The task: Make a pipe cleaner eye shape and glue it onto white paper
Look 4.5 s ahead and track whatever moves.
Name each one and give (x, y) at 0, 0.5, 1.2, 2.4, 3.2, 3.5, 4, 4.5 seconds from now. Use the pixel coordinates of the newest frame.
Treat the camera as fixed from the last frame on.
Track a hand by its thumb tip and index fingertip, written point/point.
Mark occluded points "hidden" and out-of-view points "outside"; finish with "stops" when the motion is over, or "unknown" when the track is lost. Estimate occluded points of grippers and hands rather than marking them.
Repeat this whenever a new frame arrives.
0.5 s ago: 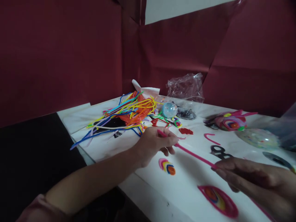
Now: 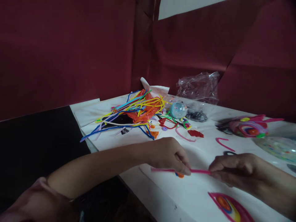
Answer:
long pink pipe cleaner: (199, 171) (193, 153) (177, 154) (176, 160) (178, 160) (180, 162) (185, 166) (182, 166)
left hand: (190, 175)/(189, 175) (195, 161)/(181, 160) (171, 155)/(166, 160) (170, 188)/(175, 167) (164, 173)/(160, 175) (175, 178)/(171, 175) (177, 173)/(176, 170) (175, 166)/(173, 163)

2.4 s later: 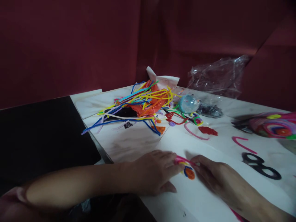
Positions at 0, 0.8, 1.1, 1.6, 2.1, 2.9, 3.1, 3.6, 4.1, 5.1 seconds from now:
long pink pipe cleaner: (185, 160) (188, 160) (189, 162) (196, 167) (192, 167) (191, 165) (191, 165) (194, 167) (195, 169) (204, 181)
small multicolored pipe cleaner eye shape: (187, 170) (187, 170) (187, 170) (194, 175) (190, 172) (188, 169) (188, 170) (190, 171) (191, 172) hidden
left hand: (177, 191)/(184, 168) (171, 173)/(166, 176) (183, 180)/(178, 175) (185, 174)/(185, 171) (184, 166)/(181, 163) (185, 179)/(179, 162) (186, 177)/(177, 163) (191, 179)/(176, 164) (192, 177)/(181, 163) (195, 177)/(188, 169)
right hand: (194, 164)/(190, 166) (198, 162)/(197, 167) (203, 167)/(198, 171) (201, 175)/(198, 180) (202, 177)/(198, 184) (203, 173)/(195, 177) (203, 173)/(193, 176) (205, 173)/(198, 180) (206, 181)/(196, 183) (205, 178)/(205, 186)

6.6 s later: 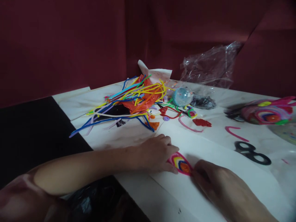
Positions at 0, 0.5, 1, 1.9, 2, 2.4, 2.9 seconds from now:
left hand: (180, 175)/(175, 155) (178, 171)/(172, 158) (183, 172)/(173, 161) (183, 172)/(175, 162) (183, 171)/(175, 162) (181, 171)/(181, 157) (173, 185)/(172, 173)
right hand: (195, 171)/(197, 181) (197, 169)/(198, 178) (202, 171)/(199, 179) (204, 172)/(201, 177) (203, 172)/(199, 176) (204, 173)/(200, 178) (191, 168)/(196, 170)

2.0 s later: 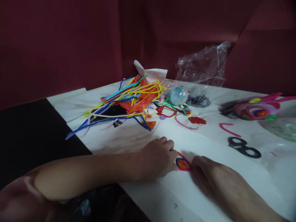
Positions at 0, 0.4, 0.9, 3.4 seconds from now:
long pink pipe cleaner: (185, 159) (186, 159) (183, 157) (203, 178)
small multicolored pipe cleaner eye shape: (181, 163) (181, 162) (179, 162) (177, 159)
left hand: (179, 168)/(172, 160) (178, 168)/(177, 155) (170, 182)/(169, 170) outside/(191, 181)
right hand: (199, 168)/(195, 172) (199, 169)/(196, 174) (187, 165)/(192, 167) (211, 172)/(203, 180)

